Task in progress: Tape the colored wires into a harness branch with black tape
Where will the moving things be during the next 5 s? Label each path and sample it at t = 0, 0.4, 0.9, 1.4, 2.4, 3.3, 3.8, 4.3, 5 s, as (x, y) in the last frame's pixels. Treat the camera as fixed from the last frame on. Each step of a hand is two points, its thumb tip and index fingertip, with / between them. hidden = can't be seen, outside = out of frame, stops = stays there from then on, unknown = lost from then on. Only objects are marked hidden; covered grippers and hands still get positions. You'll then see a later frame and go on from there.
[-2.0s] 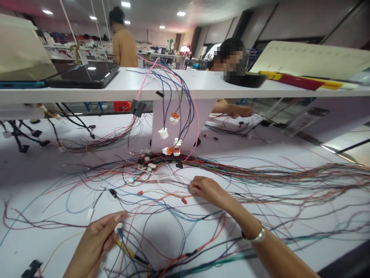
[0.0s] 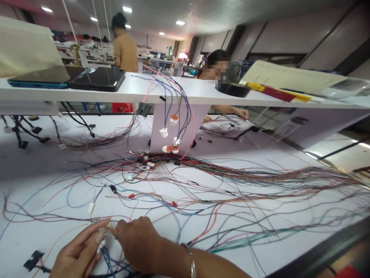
colored wire harness branch with white connector: (102, 241) (91, 244) (91, 243) (90, 243) (76, 237) (81, 241) (79, 244) (85, 241) (86, 241)
left hand: (104, 233)/(105, 222) (90, 231)/(95, 224) (93, 231)/(94, 224) (94, 236)/(89, 228) (74, 223)/(83, 218) (79, 224)/(85, 230) (79, 225)/(88, 228) (86, 228)/(91, 218) (88, 230)/(89, 222)
right hand: (121, 243)/(117, 236) (107, 236)/(102, 237) (104, 236)/(105, 229) (192, 201)/(188, 203) (96, 208)/(91, 216) (94, 224)/(92, 231) (126, 174)/(126, 167) (115, 210)/(113, 214) (177, 190)/(177, 195)

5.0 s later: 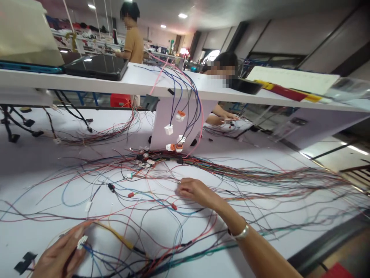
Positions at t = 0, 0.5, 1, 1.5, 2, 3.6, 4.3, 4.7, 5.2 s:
colored wire harness branch with white connector: (83, 242) (82, 241) (85, 240) (80, 240) (65, 249) (69, 257) (65, 246) (70, 245) (72, 246)
pink wire with black connector: (179, 161) (179, 161) (178, 162) (159, 167) (109, 206) hidden (96, 195) stops
left hand: (86, 232)/(86, 222) (85, 232)/(87, 221) (89, 229)/(89, 213) (83, 226)/(93, 220) (59, 232)/(78, 229) (70, 237)/(82, 236) (57, 233)/(72, 230) (66, 231)/(73, 241) (65, 232)/(74, 239)
right hand: (178, 189)/(178, 194) (180, 195)/(178, 197) (181, 180)/(178, 181) (196, 143)/(196, 145) (117, 202)/(121, 195) (97, 263)/(99, 275) (84, 235)/(80, 244) (84, 244)/(86, 254) (84, 238)/(83, 244)

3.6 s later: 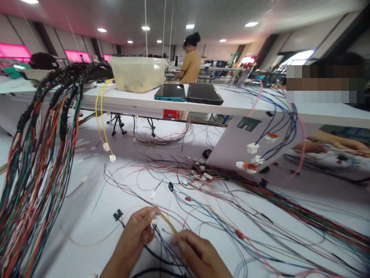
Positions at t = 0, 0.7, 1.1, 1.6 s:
colored wire harness branch with white connector: (154, 224) (150, 215) (153, 216) (154, 217)
left hand: (156, 210)/(159, 214) (149, 203)/(153, 206) (152, 204)/(153, 214) (153, 204)/(154, 213)
right hand: (176, 241)/(172, 252) (161, 214)/(157, 219) (162, 220)/(162, 229) (161, 217)/(158, 220)

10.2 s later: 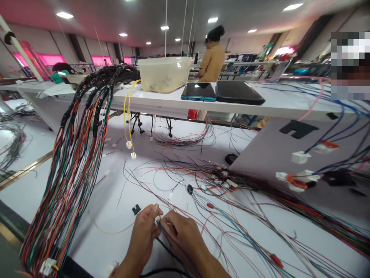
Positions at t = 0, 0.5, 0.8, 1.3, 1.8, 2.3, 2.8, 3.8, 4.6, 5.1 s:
colored wire harness branch with white connector: (158, 220) (160, 223) (162, 225) (159, 226) (159, 225) (162, 229) (159, 227) (160, 226) (129, 231) (132, 232)
white wires: (166, 219) (171, 228) (169, 231) (170, 227) (171, 223) (172, 219) (165, 230) hidden hidden hidden
left hand: (159, 204)/(161, 217) (161, 205)/(162, 219) (164, 210)/(164, 223) (161, 209)/(160, 224) (160, 208)/(161, 222) (167, 213)/(164, 220) (158, 208)/(163, 213) (163, 210)/(169, 217) (132, 211)/(139, 218) (143, 231)/(145, 232)
right hand: (162, 220)/(166, 229) (166, 224)/(168, 231) (165, 227)/(166, 236) (164, 226)/(161, 234) (164, 227)/(162, 236) (170, 217)/(167, 222) (172, 223)/(168, 231) (167, 226)/(163, 232) unknown

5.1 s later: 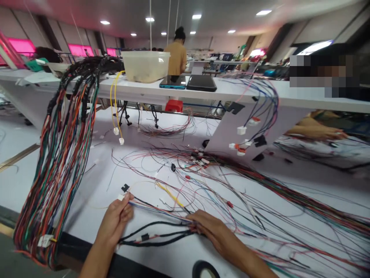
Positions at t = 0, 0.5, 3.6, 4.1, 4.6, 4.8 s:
colored wire harness branch with white connector: (123, 198) (123, 198) (170, 179) (180, 180) (163, 168) (152, 175)
roll of black tape: (205, 271) (205, 271) (186, 181) (188, 196) (163, 204) (174, 198)
left hand: (132, 196)/(134, 198) (134, 197)/(135, 198) (173, 187)/(178, 198) (171, 189)/(173, 213) (174, 185)/(174, 189) (156, 186)/(163, 182)
right hand: (194, 223)/(183, 219) (204, 219)/(194, 205) (181, 188)/(183, 188) (192, 202)/(185, 199) (171, 212)/(169, 203) (181, 199)/(173, 200)

